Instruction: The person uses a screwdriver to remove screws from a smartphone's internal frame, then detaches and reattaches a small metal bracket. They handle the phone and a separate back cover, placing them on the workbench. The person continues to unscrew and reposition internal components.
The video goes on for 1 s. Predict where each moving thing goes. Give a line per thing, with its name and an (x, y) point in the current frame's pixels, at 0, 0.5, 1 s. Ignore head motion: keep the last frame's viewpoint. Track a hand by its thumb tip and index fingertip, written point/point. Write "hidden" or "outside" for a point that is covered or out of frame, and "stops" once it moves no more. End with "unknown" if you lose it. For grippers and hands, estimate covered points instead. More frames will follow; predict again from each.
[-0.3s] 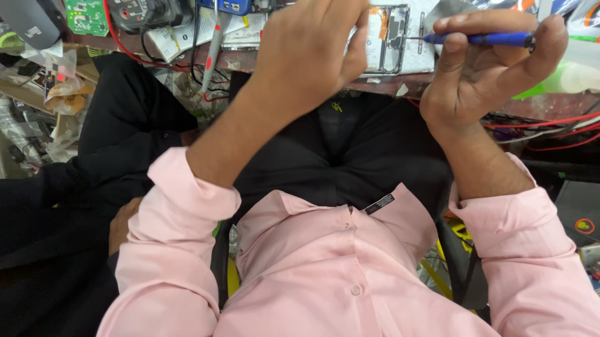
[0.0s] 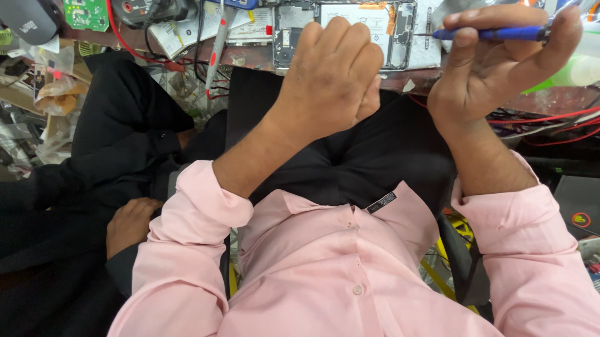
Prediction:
blue precision screwdriver: (489, 35) (492, 33) (472, 44)
left hand: (372, 77)/(368, 61) (384, 57)/(380, 42) (391, 53)/(385, 42)
right hand: (462, 30)/(575, 22) (468, 29)/(582, 19) (441, 48)/(546, 25)

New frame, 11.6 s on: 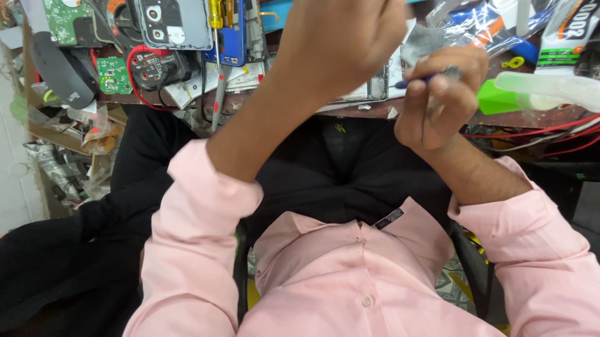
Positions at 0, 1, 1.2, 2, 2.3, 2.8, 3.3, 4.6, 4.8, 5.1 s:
blue precision screwdriver: (427, 80) (442, 123) (442, 126) (447, 169) (441, 171) (422, 129) (410, 87) (399, 96) (396, 98) (387, 101)
left hand: (397, 1)/(379, 19) (358, 141)/(367, 137) (360, 139)/(369, 135) (368, 152)/(380, 156) (373, 158)/(381, 158) (367, 134)/(362, 124) (352, 107)/(367, 92) (354, 110)/(368, 96) (351, 110)/(371, 91) (348, 111)/(367, 86)
right hand: (417, 78)/(436, 77) (434, 134)/(503, 119) (435, 133)/(509, 123) (430, 177)/(496, 180) (424, 166)/(488, 177) (404, 125)/(455, 125) (398, 87)/(437, 68) (389, 93)/(418, 84) (386, 95)/(414, 87) (377, 98)/(394, 96)

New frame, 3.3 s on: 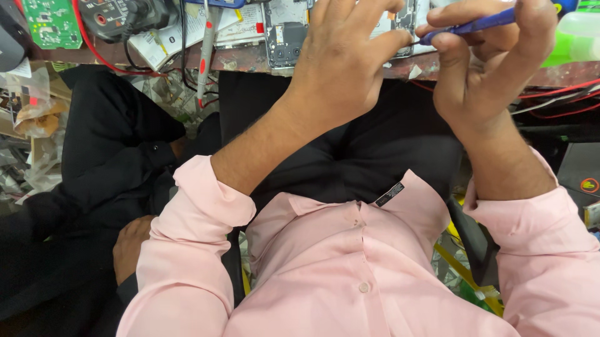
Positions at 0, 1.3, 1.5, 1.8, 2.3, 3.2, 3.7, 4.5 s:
blue precision screwdriver: (469, 27) (451, 40) (447, 43) (440, 46) (432, 39) (432, 43) (423, 47) (414, 50)
left hand: (378, 60)/(402, 40) (378, 65)/(397, 47) (373, 66)/(401, 41) (369, 66)/(397, 35) stops
right hand: (440, 32)/outside (428, 41)/(495, 18) (424, 44)/(485, 24) (417, 46)/(463, 34) (448, 36)/(456, 20) (448, 55)/(459, 37) (446, 54)/(451, 42) (438, 48)/(449, 35)

